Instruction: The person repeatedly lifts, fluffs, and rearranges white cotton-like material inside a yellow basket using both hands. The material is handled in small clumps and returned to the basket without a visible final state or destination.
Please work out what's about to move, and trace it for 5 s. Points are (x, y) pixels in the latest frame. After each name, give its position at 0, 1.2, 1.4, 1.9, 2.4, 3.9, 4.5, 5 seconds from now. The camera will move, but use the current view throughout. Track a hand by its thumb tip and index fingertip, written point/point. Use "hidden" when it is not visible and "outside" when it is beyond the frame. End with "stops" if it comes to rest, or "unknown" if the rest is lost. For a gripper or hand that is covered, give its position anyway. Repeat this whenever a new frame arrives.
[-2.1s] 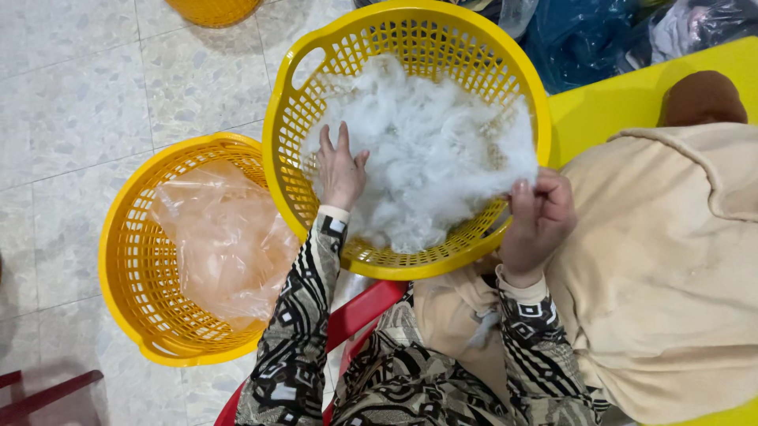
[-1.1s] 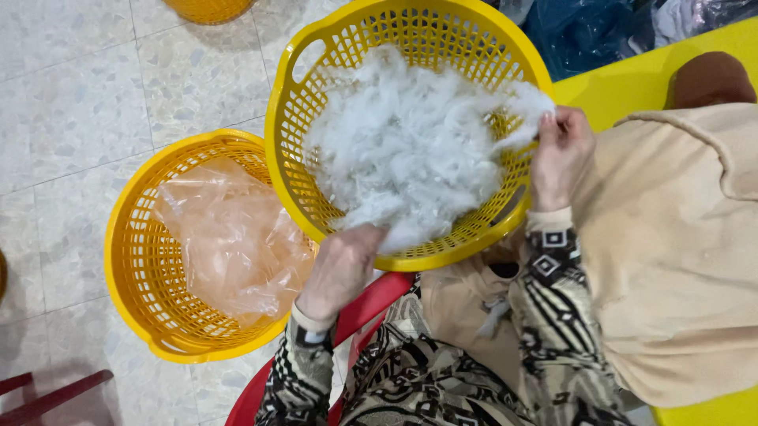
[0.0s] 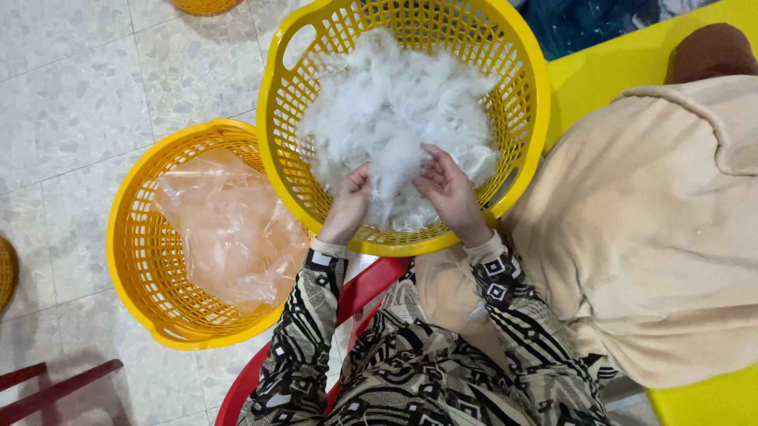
left hand: (379, 176)/(388, 166) (346, 158)/(337, 141) (369, 168)/(372, 156) (265, 137)/(273, 136) (393, 191)/(386, 179) (383, 177)/(389, 174) (378, 175)/(363, 145) (329, 137)/(319, 128)
right hand: (417, 182)/(420, 157) (432, 164)/(446, 125) (397, 184)/(404, 149) (447, 178)/(444, 170) (435, 179)/(441, 172) (407, 191)/(411, 180) (445, 195)/(443, 186) (511, 152)/(510, 144)

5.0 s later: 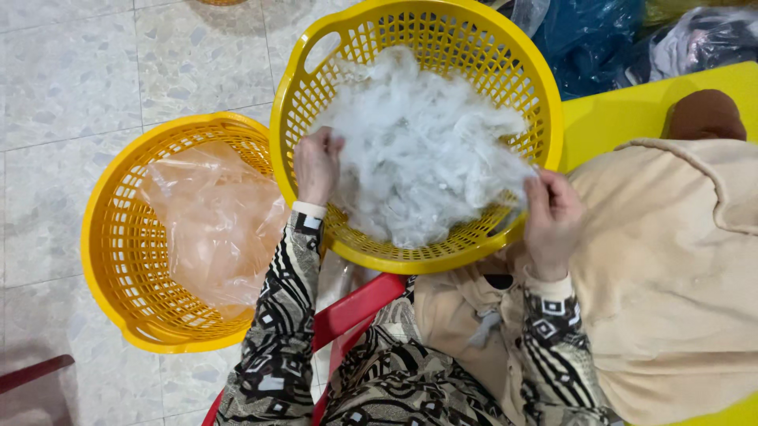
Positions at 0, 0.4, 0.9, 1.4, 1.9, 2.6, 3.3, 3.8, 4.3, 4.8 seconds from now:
pile of fluffy white stuffing: (415, 148) (413, 139) (421, 135) (472, 149) stops
beige plush toy cover: (651, 275) (651, 275) (651, 275) (679, 291) (696, 303) (700, 314) (722, 312) (710, 310) (685, 291) (677, 279)
matted strip of white stuffing: (484, 325) (484, 325) (484, 325) (484, 325) (511, 306) (532, 297) (561, 277) (555, 290) (534, 323) (537, 331)
left hand: (344, 143)/(335, 133) (412, 155)/(396, 113) (399, 158)/(392, 117) (511, 277)/(513, 268) (499, 317)/(521, 296) (524, 323)/(538, 316) (582, 353)/(616, 329) (563, 323)/(585, 320) (529, 373)/(547, 379) (516, 404)/(526, 410)
right hand: (525, 177)/(524, 170) (446, 169)/(455, 124) (469, 164)/(468, 131) (546, 324)/(541, 299) (610, 319)/(611, 306) (568, 320)/(584, 291) (587, 327)/(601, 313) (600, 315)/(629, 280) (613, 298)/(634, 267) (649, 271)/(663, 249)

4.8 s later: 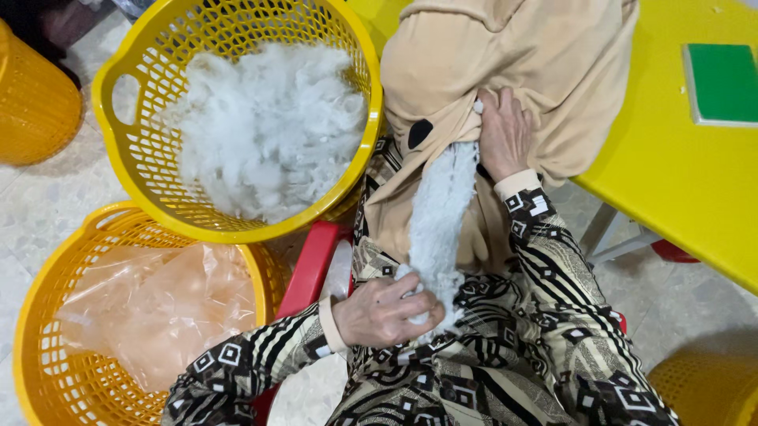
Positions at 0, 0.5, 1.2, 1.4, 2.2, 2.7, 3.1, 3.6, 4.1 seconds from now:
beige plush toy cover: (497, 106) (490, 92) (495, 91) (495, 93) (515, 128) (507, 112) (513, 135) (531, 139) (508, 128)
matted strip of white stuffing: (438, 231) (316, 126) (389, 159) (383, 162) (408, 229) (390, 216) (348, 213) (315, 208) (254, 212)
left hand: (433, 304)/(440, 302) (255, 107)/(239, 103) (364, 157)/(346, 114) (372, 170)/(365, 131) (364, 227)/(362, 220) (363, 212)/(365, 203) (317, 220)/(320, 208) (265, 217)/(259, 206) (194, 211)/(187, 186)
right hand: (486, 117)/(478, 93) (438, 152)/(423, 106) (415, 162)/(404, 123) (402, 167)/(386, 137) (489, 229)/(462, 212) (455, 181)/(426, 143) (465, 131)/(483, 113) (548, 65)/(561, 67) (549, 113)/(541, 104)

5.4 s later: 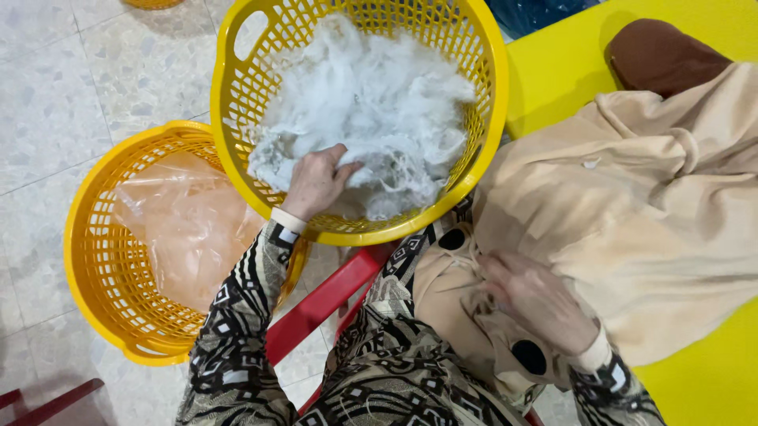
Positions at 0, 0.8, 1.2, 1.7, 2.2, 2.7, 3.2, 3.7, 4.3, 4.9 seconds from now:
pile of fluffy white stuffing: (365, 112) (350, 129) (347, 125) (364, 128) (371, 129) (369, 136) (360, 149) (354, 135) (360, 138) (366, 140)
left hand: (361, 167)/(342, 167) (341, 139)/(338, 144) (370, 168)/(346, 147) (390, 177)/(380, 183) (385, 192)/(374, 197) (363, 227)/(353, 235) (351, 225)/(336, 225) (387, 158)/(376, 160) (378, 172)/(367, 185) (361, 210)/(349, 216)
right hand: (483, 289)/(479, 266) (379, 191)/(380, 138) (400, 142)/(397, 123) (397, 121)/(410, 119) (401, 107)/(420, 111) (429, 94)/(444, 91) (450, 86)/(466, 81) (428, 149)/(426, 104) (399, 137)/(401, 140) (439, 109)/(438, 113)

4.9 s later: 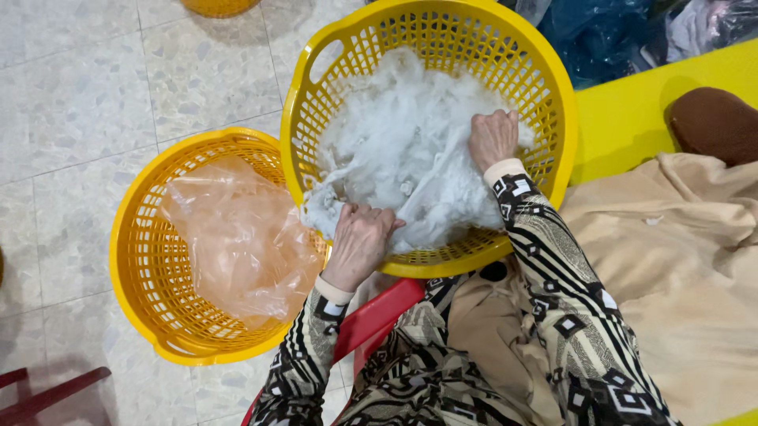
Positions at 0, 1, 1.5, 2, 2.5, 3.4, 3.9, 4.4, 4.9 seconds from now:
pile of fluffy white stuffing: (417, 151) (415, 146) (415, 144) (417, 149) (407, 146) (387, 144) (416, 147) (416, 145) (411, 141)
left hand: (403, 220)/(390, 224) (385, 157)/(380, 158) (453, 142)/(442, 145) (425, 210)/(420, 214) (456, 169)/(432, 123) (274, 80)/(278, 85) (333, 125)/(333, 120) (360, 107)/(352, 91) (429, 228)/(425, 181)
right hand: (481, 124)/(479, 128) (497, 123)/(498, 120) (487, 168)/(500, 124) (513, 115)/(511, 119) (466, 133)/(472, 128) (432, 209)/(433, 208) (382, 193)/(378, 183) (422, 196)/(416, 186) (465, 178)/(471, 153)

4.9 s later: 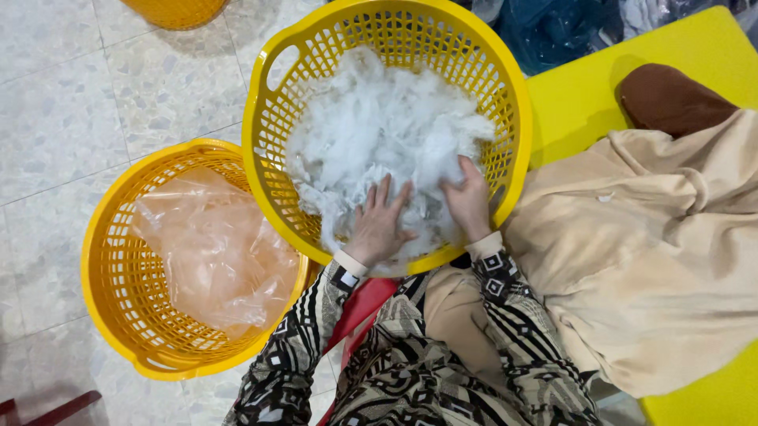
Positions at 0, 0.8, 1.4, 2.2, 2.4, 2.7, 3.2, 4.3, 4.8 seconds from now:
pile of fluffy white stuffing: (385, 148) (378, 149) (377, 152) (378, 154) (380, 158) (373, 164) (374, 154) (379, 163) (376, 156)
left hand: (408, 231)/(401, 186) (408, 186)/(392, 156) (406, 203)/(399, 204) (369, 176)/(382, 176) (343, 168)/(362, 170) (216, 148)/(234, 130) (369, 175)/(359, 144) (337, 203)/(346, 216) (312, 163)/(332, 160)
right hand: (439, 180)/(443, 155) (426, 196)/(431, 153) (444, 125)/(448, 126) (392, 192)/(391, 173) (407, 215)/(402, 210) (435, 224)/(436, 222) (422, 183)/(425, 173) (422, 173)/(427, 134) (410, 219)/(397, 203)

